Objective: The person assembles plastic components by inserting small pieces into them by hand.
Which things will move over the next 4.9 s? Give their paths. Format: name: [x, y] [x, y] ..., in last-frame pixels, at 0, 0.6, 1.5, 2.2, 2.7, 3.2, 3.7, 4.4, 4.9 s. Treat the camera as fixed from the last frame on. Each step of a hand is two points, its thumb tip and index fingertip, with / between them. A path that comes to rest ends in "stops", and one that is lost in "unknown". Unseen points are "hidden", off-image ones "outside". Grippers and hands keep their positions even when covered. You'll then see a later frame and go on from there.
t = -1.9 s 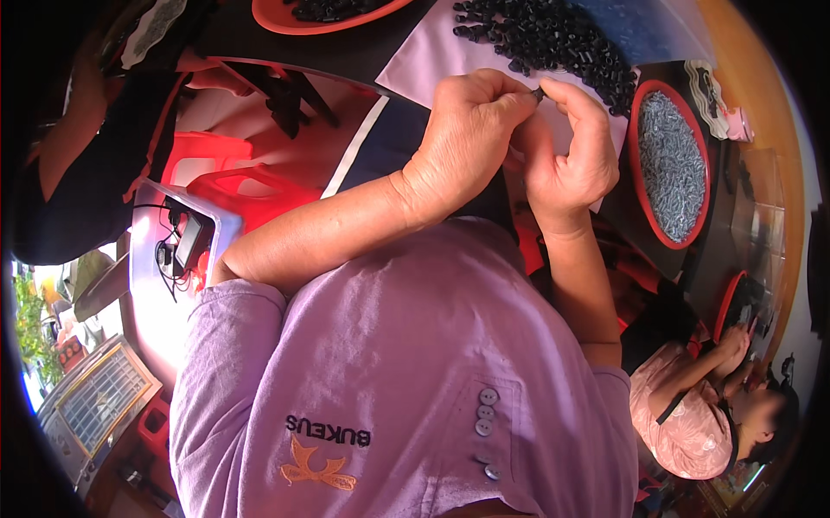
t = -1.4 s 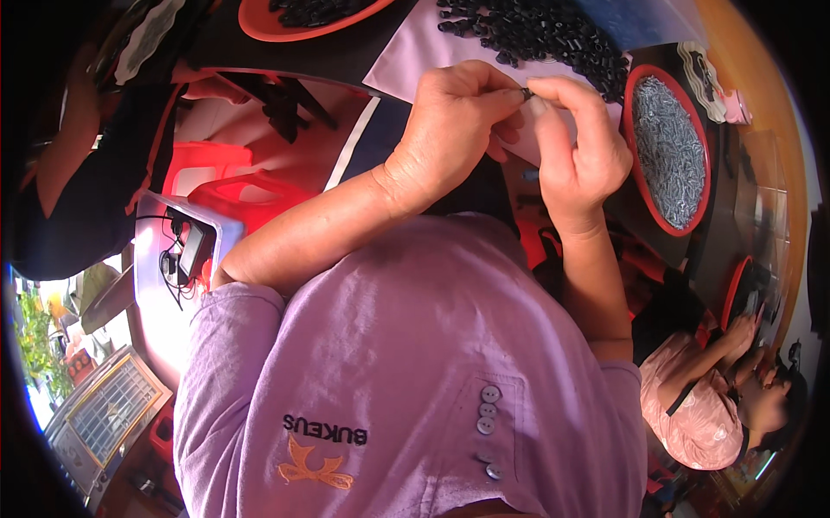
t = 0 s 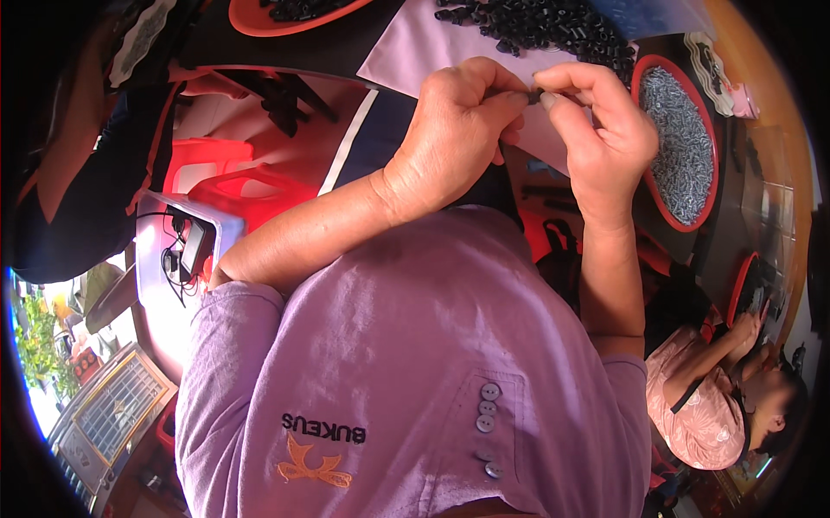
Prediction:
small black plastic component: [534, 96] [535, 92] [534, 80] [539, 77] [538, 74] [536, 84] [541, 80] stops
left hand: [519, 99]/[521, 100] [521, 100]/[523, 97] [524, 83]/[523, 83] [525, 85]/[525, 90] [528, 79]/[528, 83] [526, 87]/[528, 89] [528, 86]/[531, 85] [521, 82]/[526, 87] [510, 86]/[514, 89]
right hand: [561, 97]/[549, 75] [559, 85]/[551, 70] [559, 78]/[547, 65] [561, 74]/[547, 54] [559, 71]/[550, 46] [563, 75]/[540, 64] [563, 79]/[555, 57] [547, 89]/[538, 58] [509, 99]/[518, 63]

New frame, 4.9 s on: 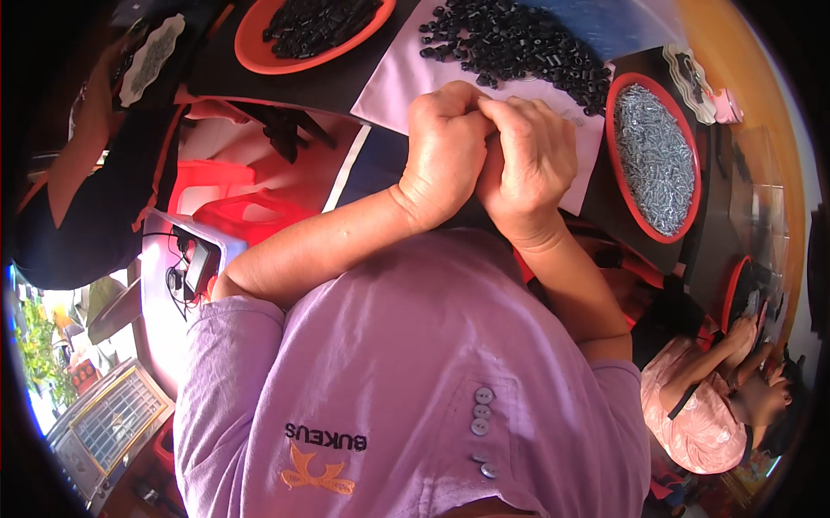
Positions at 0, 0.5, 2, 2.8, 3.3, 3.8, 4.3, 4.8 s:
small black plastic component: [513, 108] [513, 108] hidden [507, 118] [508, 122] [523, 84] hidden hidden
left hand: [489, 118]/[493, 121] [505, 108]/[511, 111] [500, 119]/[504, 123] [497, 113]/[500, 126] [493, 129]/[499, 131] [502, 87]/[507, 85] [505, 100]/[510, 91] [471, 83]/[474, 83]
right hand: [487, 131]/[492, 98] [519, 117]/[517, 90] [502, 120]/[502, 98] [536, 121]/[523, 95] [529, 123]/[523, 103] [530, 101]/[538, 83] [504, 117]/[513, 107] [480, 97]/[496, 80]

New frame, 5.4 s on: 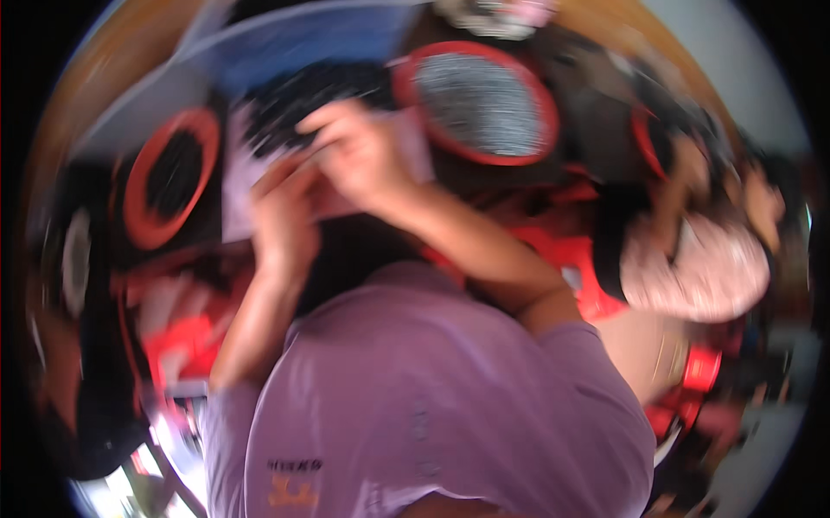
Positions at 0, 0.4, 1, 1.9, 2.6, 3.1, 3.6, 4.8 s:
small black plastic component: hidden [312, 148] [317, 154] [326, 159] stops
left hand: [306, 167]/[314, 156] [302, 156]/[313, 156] [307, 158]/[317, 159] [317, 163]/[327, 165] [321, 165]/[330, 167] [321, 166]/[329, 167] [323, 167]/[331, 167] [319, 166]/[322, 163]
right hand: [326, 151]/[316, 139] [326, 164]/[312, 137] [326, 166]/[314, 145] [330, 164]/[325, 147] [332, 170]/[335, 153] [333, 173]/[334, 161] [345, 150]/[326, 148] [344, 150]/[328, 146]

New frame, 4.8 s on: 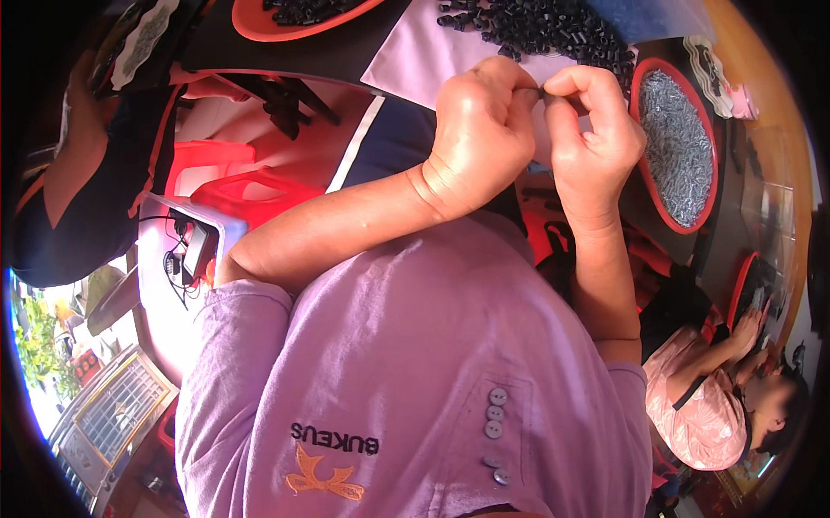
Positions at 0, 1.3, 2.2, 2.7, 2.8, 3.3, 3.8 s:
left hand: [524, 87]/[527, 86] [521, 100]/[529, 104] [521, 94]/[526, 111] [517, 97]/[525, 115] [516, 97]/[524, 115] [517, 97]/[524, 110] [517, 96]/[528, 105]
right hand: [561, 95]/[558, 79] [523, 101]/[533, 82] [540, 108]/[541, 84] [532, 116]/[540, 97] [529, 116]/[538, 99] [526, 108]/[543, 91] [552, 112]/[554, 89]

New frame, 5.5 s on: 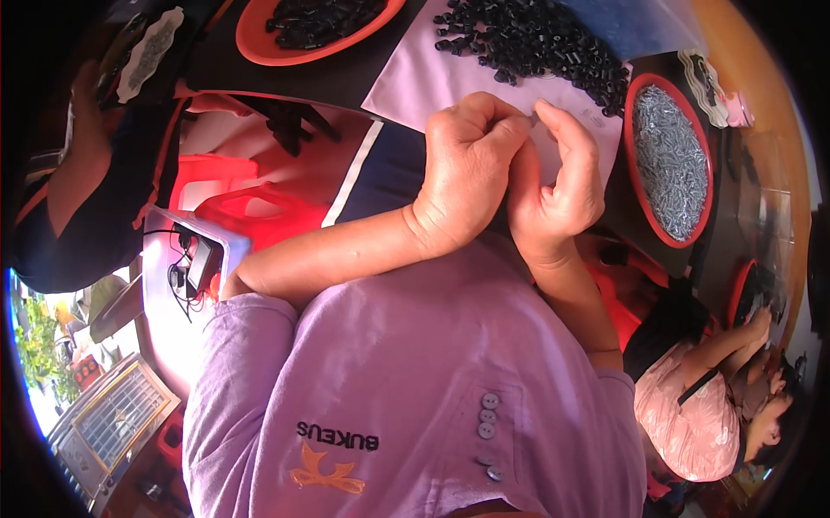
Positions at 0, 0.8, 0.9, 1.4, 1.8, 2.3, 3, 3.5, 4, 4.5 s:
small black plastic component: [533, 119] [529, 106] [547, 104] [556, 100] [558, 102] [538, 88] stops
left hand: [519, 120]/[522, 130] [524, 111]/[529, 118] [514, 111]/[520, 113] [513, 103]/[521, 100] [515, 90]/[524, 112] [456, 90]/[518, 184] [579, 112]/[578, 126] [686, 366]/[683, 353] [685, 390]/[685, 373] [690, 405]/[694, 372]
right hand: [530, 132]/[542, 108] [543, 120]/[547, 92] [551, 113]/[559, 86] [563, 112]/[578, 68] [563, 114]/[584, 69] [553, 116]/[558, 94] [566, 128]/[569, 118] unknown

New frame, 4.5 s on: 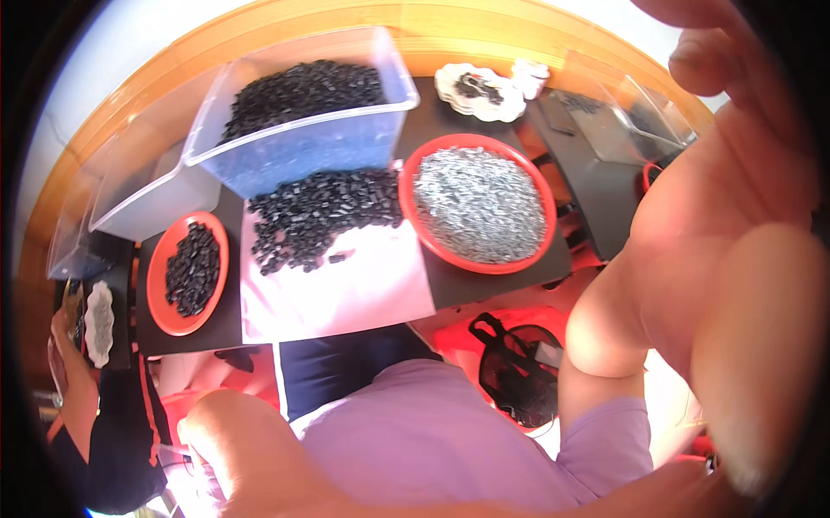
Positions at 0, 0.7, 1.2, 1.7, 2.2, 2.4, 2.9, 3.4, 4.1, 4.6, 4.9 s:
left hand: [404, 450]/[433, 418] [310, 470]/[353, 423] [284, 484]/[338, 423] [307, 314]/[336, 299] [186, 375]/[180, 275] [204, 366]/[203, 273] [265, 231]/[262, 217] [284, 207]/[266, 203] [297, 217]/[277, 202] [233, 269]/[216, 255] [232, 281]/[224, 281]

